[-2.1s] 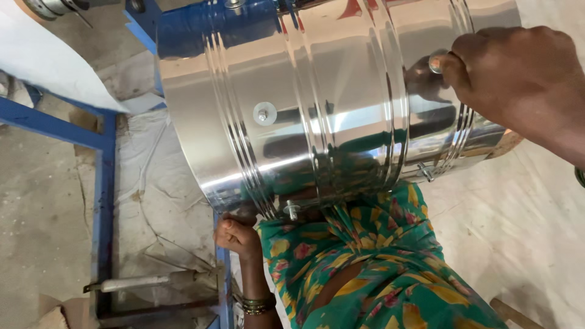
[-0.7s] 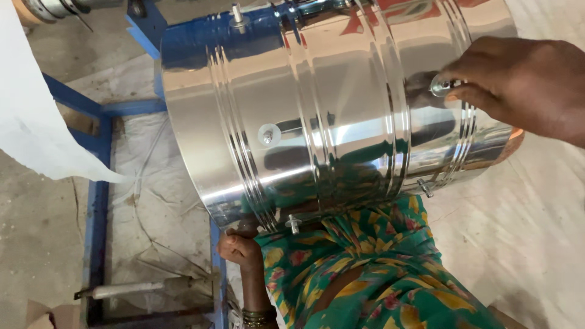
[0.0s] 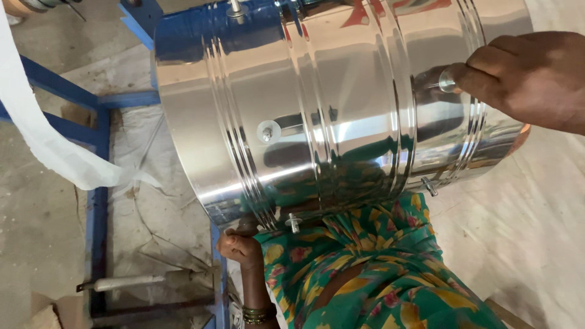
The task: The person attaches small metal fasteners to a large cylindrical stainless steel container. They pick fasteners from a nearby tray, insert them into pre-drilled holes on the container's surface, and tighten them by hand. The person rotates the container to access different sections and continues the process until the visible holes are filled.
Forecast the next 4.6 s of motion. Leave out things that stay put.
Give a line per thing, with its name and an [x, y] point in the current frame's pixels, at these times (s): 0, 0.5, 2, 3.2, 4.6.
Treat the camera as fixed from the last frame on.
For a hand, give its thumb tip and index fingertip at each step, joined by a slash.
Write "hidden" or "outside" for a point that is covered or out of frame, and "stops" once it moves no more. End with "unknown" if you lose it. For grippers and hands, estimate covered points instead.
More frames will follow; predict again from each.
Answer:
large ribbed stainless steel cylinder: [338, 110] [338, 109] [362, 99] [340, 71] [384, 93]
left hand: [229, 240]/[245, 237] [228, 237]/[243, 232] [213, 193]/[237, 209] [196, 125]/[214, 137] [232, 174]/[244, 186]
right hand: [478, 90]/[459, 72] [474, 81]/[472, 70] [524, 77]/[498, 96] [459, 54]/[447, 36] [552, 29]/[524, 47]

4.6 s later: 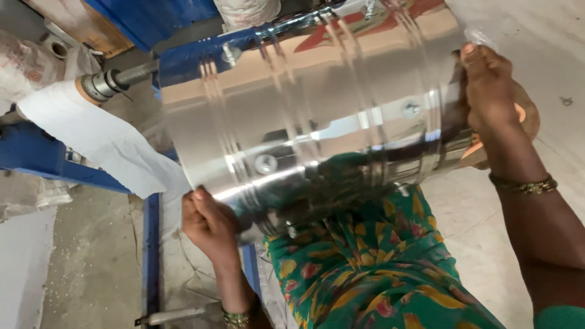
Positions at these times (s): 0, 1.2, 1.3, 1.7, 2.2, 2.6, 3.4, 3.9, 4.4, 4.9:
large ribbed stainless steel cylinder: [318, 119] [305, 133] [307, 132] [310, 132] [308, 133] [307, 132] [309, 128] [315, 134] [316, 131] [317, 124]
left hand: [196, 191]/[213, 201] [184, 201]/[180, 189] [183, 197]/[178, 186] [185, 198]/[180, 187] [185, 203]/[181, 191] [186, 203]/[180, 191] [203, 220]/[217, 217] [193, 225]/[214, 234] [196, 184]/[206, 190] [200, 195]/[200, 190]
right hand: [467, 44]/[455, 61] [438, 73]/[445, 46] [419, 86]/[425, 61] [407, 115]/[383, 102] [412, 103]/[385, 100] [400, 104]/[385, 102] [424, 98]/[435, 82] [459, 112]/[453, 134] [450, 86]/[454, 70] [407, 147]/[418, 148]

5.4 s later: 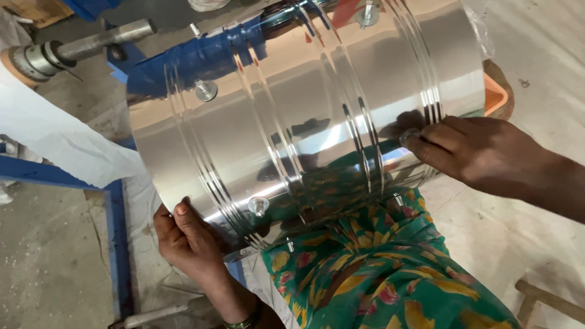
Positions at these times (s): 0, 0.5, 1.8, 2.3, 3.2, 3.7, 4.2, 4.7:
large ribbed stainless steel cylinder: [307, 117] [300, 112] [294, 113] [309, 118] [307, 107] [305, 101] [299, 95] [297, 97]
left hand: [178, 204]/[179, 196] [172, 201]/[179, 198] [186, 231]/[204, 233] [186, 235]/[211, 240] [188, 213]/[210, 226] [183, 204]/[205, 203] [213, 196]/[216, 199] [208, 197]/[215, 202]
right hand: [438, 156]/[407, 140] [424, 133]/[416, 121] [436, 109]/[454, 99] [466, 92]/[460, 120] [416, 164]/[427, 180] [405, 163]/[429, 155] [401, 112]/[430, 110] [408, 99]/[417, 92]

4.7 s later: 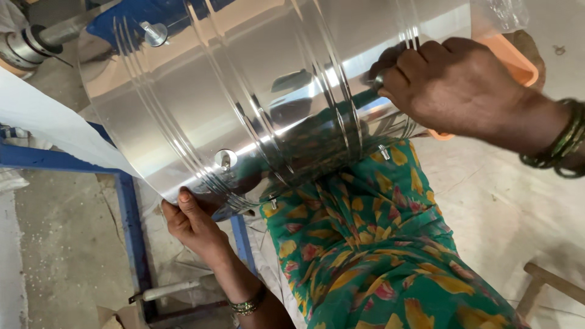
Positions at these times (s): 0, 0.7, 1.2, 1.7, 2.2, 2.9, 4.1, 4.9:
large ribbed stainless steel cylinder: [276, 78] [277, 80] [292, 85] [298, 124] [284, 104] [286, 91] [278, 90] [275, 89]
left hand: [179, 194]/[190, 196] [177, 193]/[187, 198] [209, 240]/[227, 231] [155, 283]/[190, 278] [151, 198]/[143, 188] [166, 202]/[173, 199] [202, 232]/[212, 223] [91, 138]/[117, 150]
right hand: [398, 83]/[409, 75] [378, 86]/[399, 91] [493, 97]/[487, 98] [521, 117]/[498, 133] [463, 49]/[473, 2] [397, 151]/[411, 165] [462, 121]/[467, 115] outside

